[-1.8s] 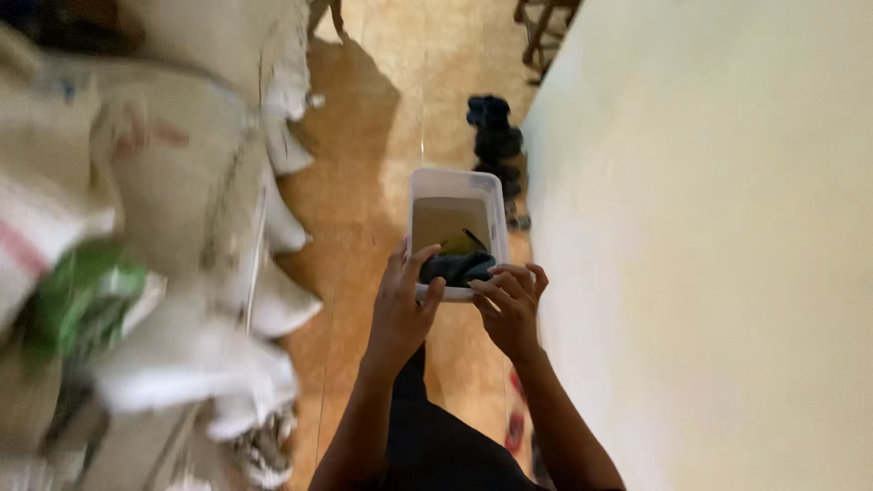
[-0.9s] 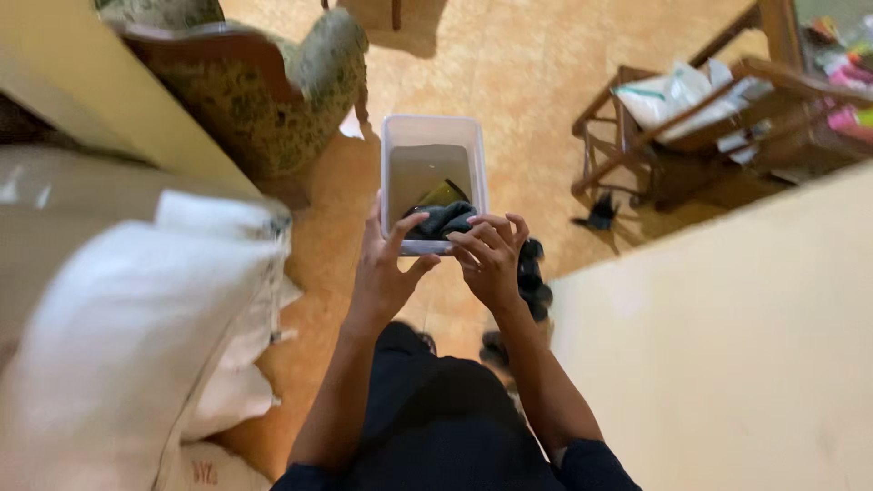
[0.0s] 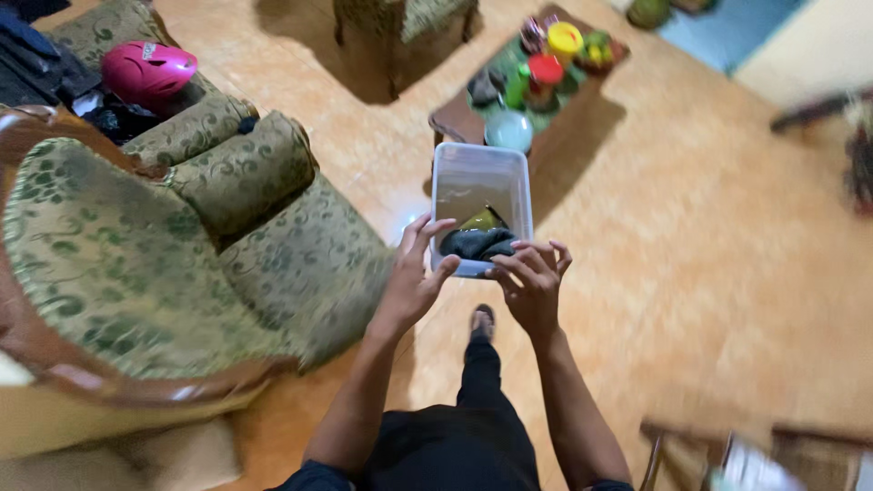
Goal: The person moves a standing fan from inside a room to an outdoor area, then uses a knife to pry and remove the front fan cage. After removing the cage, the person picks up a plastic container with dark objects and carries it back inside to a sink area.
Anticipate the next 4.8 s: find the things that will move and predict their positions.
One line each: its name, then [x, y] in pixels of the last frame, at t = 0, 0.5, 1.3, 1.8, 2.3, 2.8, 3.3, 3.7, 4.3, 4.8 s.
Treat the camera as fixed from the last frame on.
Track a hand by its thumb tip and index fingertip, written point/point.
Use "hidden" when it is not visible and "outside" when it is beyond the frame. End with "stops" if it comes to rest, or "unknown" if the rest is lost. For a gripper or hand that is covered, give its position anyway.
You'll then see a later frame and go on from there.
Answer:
clear plastic container: [480, 207] [427, 44] outside outside outside outside outside outside outside outside
dark cloth and yellow sponge: [477, 237] [439, 68] outside outside outside outside outside outside outside outside
left hand: [458, 259]/[449, 222] [412, 87]/[388, 71] outside outside outside outside outside outside outside outside
right hand: [487, 268]/[494, 261] [459, 84]/[456, 75] outside outside outside outside outside outside outside outside

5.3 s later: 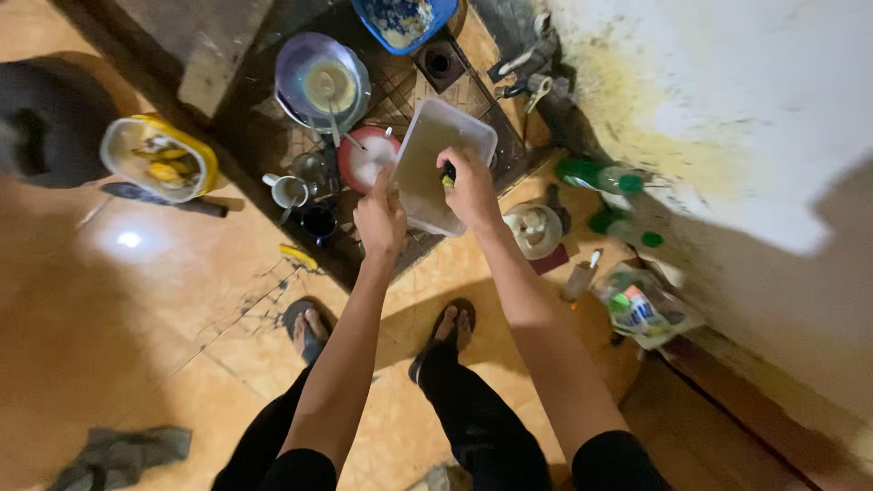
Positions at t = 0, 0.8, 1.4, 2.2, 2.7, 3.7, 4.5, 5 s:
clear plastic container: [442, 165] [433, 133] [405, 71] [455, 104] [464, 86] [439, 112] [454, 97] [445, 114]
dark cloth and yellow sponge: [447, 176] [442, 155] [442, 144] [475, 153] [555, 103] hidden hidden hidden
cream tap handle: [537, 89] [537, 89] [537, 89] [537, 89] [547, 77] stops
left hand: [392, 194]/[390, 162] [409, 121]/[403, 126] [368, 172]/[360, 154] [416, 145]/[385, 129] [440, 130]/[422, 122] [409, 152]/[384, 135] [428, 163]/[420, 143] [439, 164]/[431, 143]
right hand: [451, 178]/[444, 162] [430, 167]/[434, 148] [447, 129]/[436, 119] [456, 148]/[469, 142] [548, 86]/[557, 80] [465, 136]/[474, 130] [466, 133]/[478, 123] [468, 141]/[480, 130]

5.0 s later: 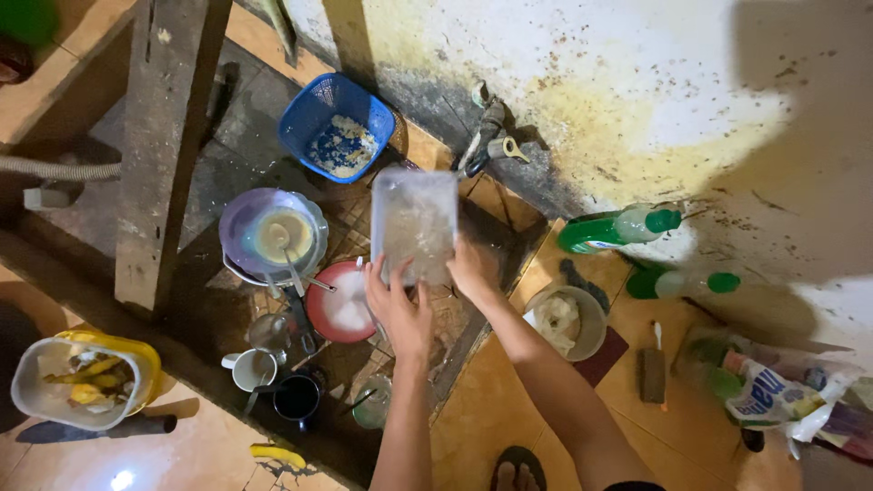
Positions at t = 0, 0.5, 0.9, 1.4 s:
clear plastic container: [415, 226] [405, 228] [391, 203] [414, 196]
dark cloth and yellow sponge: hidden [431, 298] [454, 275] [443, 253]
left hand: [422, 281]/[405, 259] [412, 263]/[380, 237] [426, 270]/[440, 254] [399, 269]/[379, 251]
right hand: [452, 249]/[460, 234] [435, 256]/[437, 255] [454, 236]/[437, 236] [431, 250]/[438, 245]

